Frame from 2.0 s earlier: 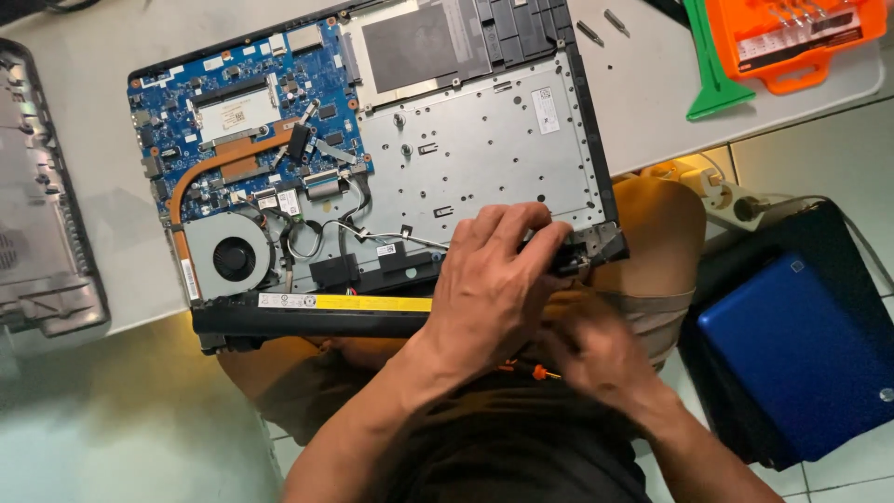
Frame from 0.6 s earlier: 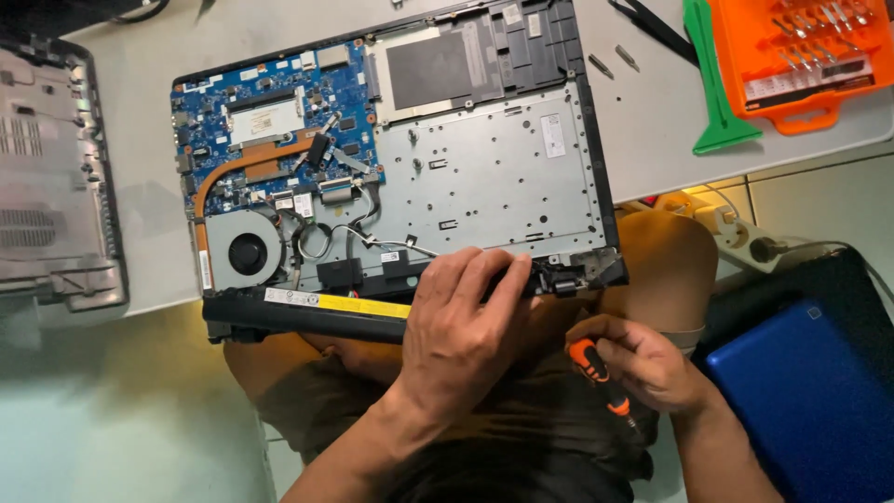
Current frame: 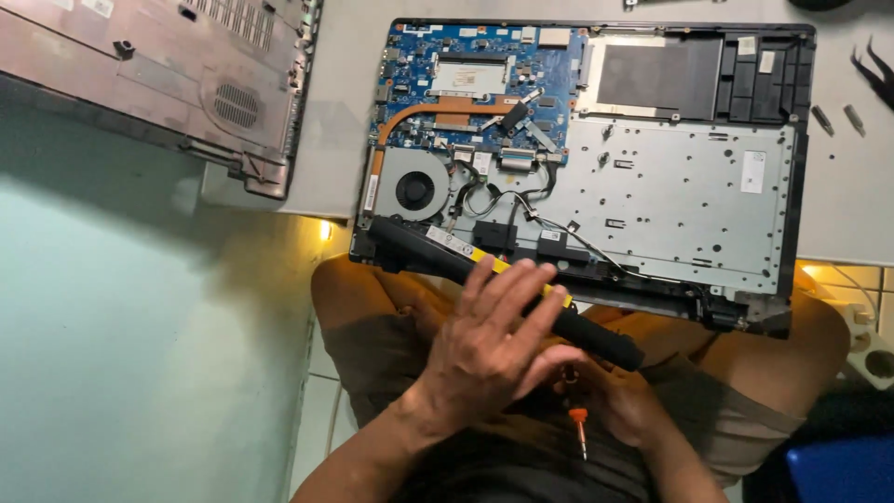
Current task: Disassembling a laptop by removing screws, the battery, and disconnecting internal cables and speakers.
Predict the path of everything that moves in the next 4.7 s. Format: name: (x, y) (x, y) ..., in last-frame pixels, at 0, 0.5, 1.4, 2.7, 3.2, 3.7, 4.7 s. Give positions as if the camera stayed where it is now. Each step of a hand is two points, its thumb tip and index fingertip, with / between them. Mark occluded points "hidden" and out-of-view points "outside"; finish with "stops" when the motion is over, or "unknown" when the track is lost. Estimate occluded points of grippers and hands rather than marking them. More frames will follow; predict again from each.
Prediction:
black laptop battery with yellow label: (507, 291) (503, 282) (525, 288) (534, 282) (543, 289) (550, 287) (560, 302)
orange and black screwdriver: (574, 402) (561, 389) (560, 386) (560, 406) (560, 406) hidden hidden
black curved tweezers: (879, 78) (879, 78) (879, 78) (879, 78) outside hidden hidden
left hand: (578, 350)/(561, 289) (462, 269)/(462, 227) (471, 301)/(473, 242) (535, 370)/(527, 350) (533, 309)/(528, 262) (526, 268)/(540, 246) (549, 265)/(549, 258)
right hand: (580, 361)/(560, 355) (571, 353)/(554, 336) (559, 362)/(552, 331) (840, 355)/(837, 313) outside (825, 47)/(797, 56) (612, 158)/(582, 150)

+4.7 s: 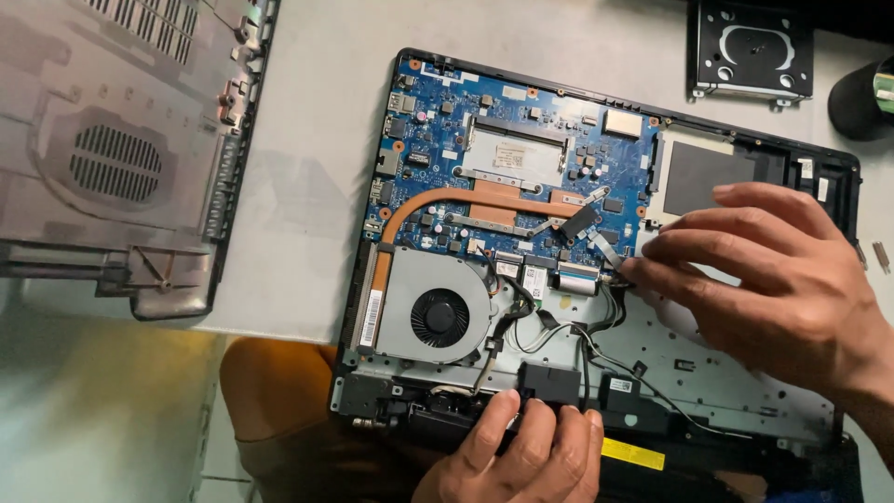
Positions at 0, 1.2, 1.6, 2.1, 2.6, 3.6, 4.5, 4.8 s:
black curved tweezers: hidden (631, 299) (636, 307) (680, 307) (655, 307) (650, 305) stops
left hand: (584, 414)/(598, 420) (593, 425)/(603, 424) (592, 428)/(607, 423) (591, 428)/(604, 424) (591, 437)/(608, 429) (592, 438)/(607, 431) (594, 440)/(606, 430) (586, 438)/(606, 428)
right hand: (659, 288)/(635, 281) (651, 337)/(643, 306) (656, 331)/(649, 314) (714, 342)/(693, 310) (680, 348)/(664, 308) (682, 349)/(662, 315) (685, 346)/(666, 322) (671, 345)/(654, 319)

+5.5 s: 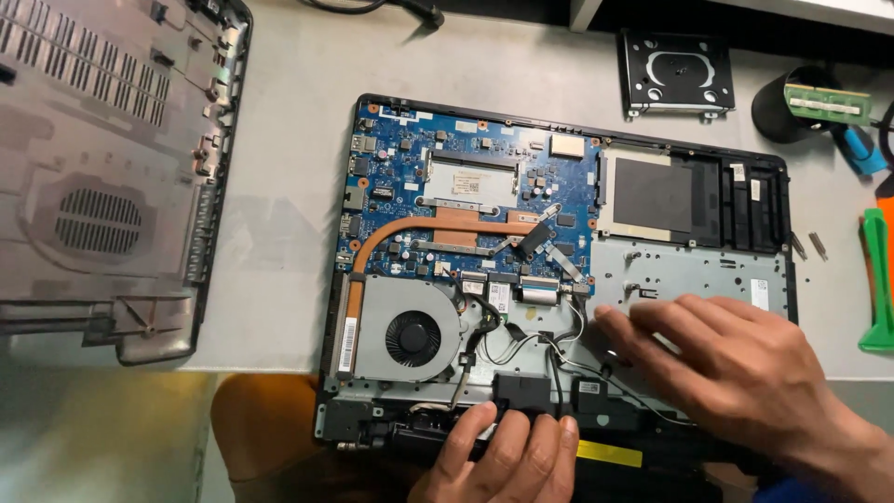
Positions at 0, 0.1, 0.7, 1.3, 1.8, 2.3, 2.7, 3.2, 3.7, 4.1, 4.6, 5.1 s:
black laptop battery with yellow label: (570, 458) (573, 461) (574, 477) (593, 485) (576, 472) (556, 456) (537, 449) (551, 494) outside (551, 462) (553, 448) (535, 447)
left hand: (555, 437)/(571, 429) (562, 437)/(572, 431) (568, 444)/(578, 442) (577, 448)/(593, 455) (585, 445)/(580, 447) (551, 441)/(569, 427) (532, 439)/(561, 418) (545, 492)/(571, 469) outside (537, 403)/(555, 373) (535, 351)/(533, 346) (577, 324)/(551, 322)
right hand: (624, 361)/(600, 317) (622, 339)/(589, 314) (603, 340)/(611, 337) (600, 336)/(619, 338) (570, 361)/(589, 368) (733, 400)/(753, 391) (675, 474)/(694, 429) outside/(643, 469) (649, 499)/(642, 453) (644, 484)/(643, 444) (631, 485)/(640, 436) (638, 482)/(640, 433)

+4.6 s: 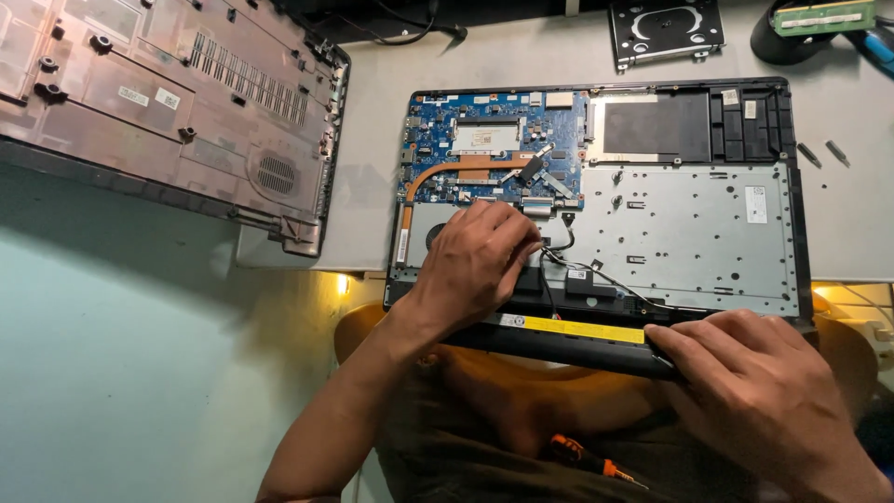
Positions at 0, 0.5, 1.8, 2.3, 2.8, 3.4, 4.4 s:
black laptop battery with yellow label: (580, 344) (564, 343) (557, 371) (553, 386) (575, 432) (583, 439) (589, 436)
left hand: (532, 243)/(530, 239) (566, 223)/(552, 229) (531, 245)/(535, 225) (529, 242)/(537, 207) (528, 249)/(538, 215) (536, 258)/(543, 226) (528, 263)/(539, 190)
right hand: (659, 380)/(657, 329) (669, 379)/(656, 326) (672, 391)/(641, 339) (669, 398)/(635, 349) (695, 457)/(669, 406) (709, 471)/(677, 418) (709, 474)/(684, 421)

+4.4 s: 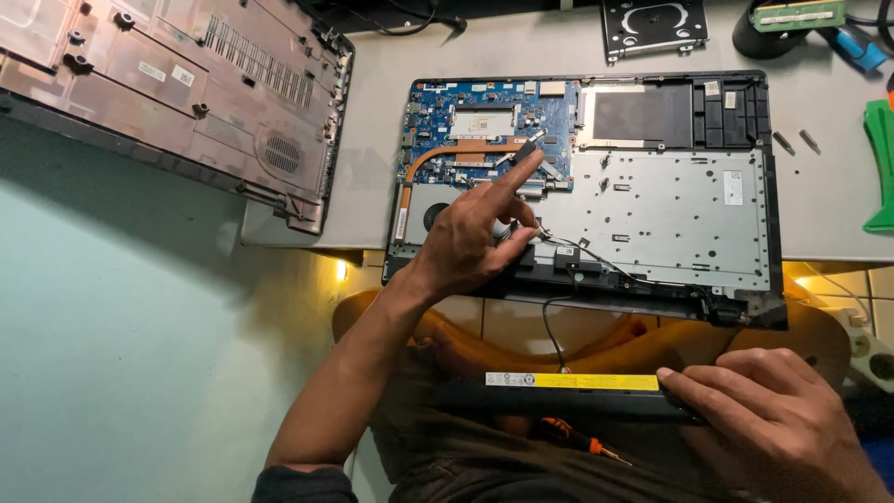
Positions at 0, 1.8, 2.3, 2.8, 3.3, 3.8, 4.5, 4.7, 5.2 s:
black laptop battery with yellow label: (580, 397) (478, 57) (470, 67) (479, 71) (484, 51) (484, 51) hidden hidden hidden
black curved tweezers: hidden (876, 186) (882, 177) (886, 171) (889, 166) (842, 175) hidden hidden hidden
left hand: (525, 229)/(535, 154) (458, 94)/(445, 55) (445, 97)/(446, 50) (434, 84)/(451, 59) (423, 83)/(433, 39) (402, 145)/(398, 118) (405, 147)/(403, 128) (408, 151)/(405, 133) (407, 157)/(405, 140)
right hand: (692, 432)/(669, 381) (761, 208)/(844, 130) unknown

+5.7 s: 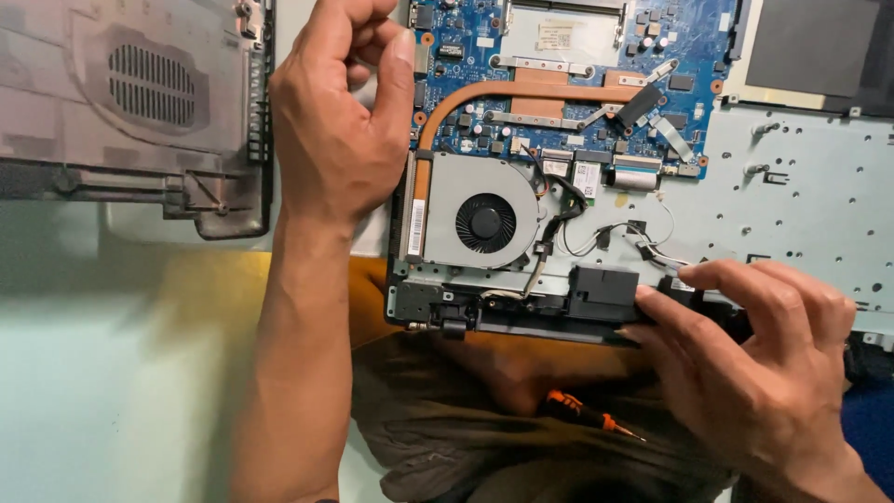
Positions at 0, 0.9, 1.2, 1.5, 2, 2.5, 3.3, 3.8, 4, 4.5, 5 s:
black speaker module with wire: (647, 302) (647, 302) (647, 302) (662, 296) (664, 302) (657, 335) (684, 429) (670, 421) (666, 419) (689, 430) outside
left hand: (401, 48)/(399, 4) (621, 296)/(614, 215) (647, 310)/(624, 245) (635, 302)/(622, 253) (628, 301)/(615, 257) (575, 312)/(594, 295) (590, 459)/(620, 467) (602, 451)/(591, 388) (596, 451)/(591, 391) (641, 479)/(666, 442) outside
right hand: (643, 326)/(647, 294) (771, 360)/(804, 321) (743, 336)/(753, 302) (735, 322)/(737, 299) (738, 325)/(751, 303) (725, 381)/(745, 378) (754, 428)/(787, 427) (737, 459)/(774, 411) (735, 450)/(768, 410) (752, 430)/(798, 404) (781, 428)/(851, 381)

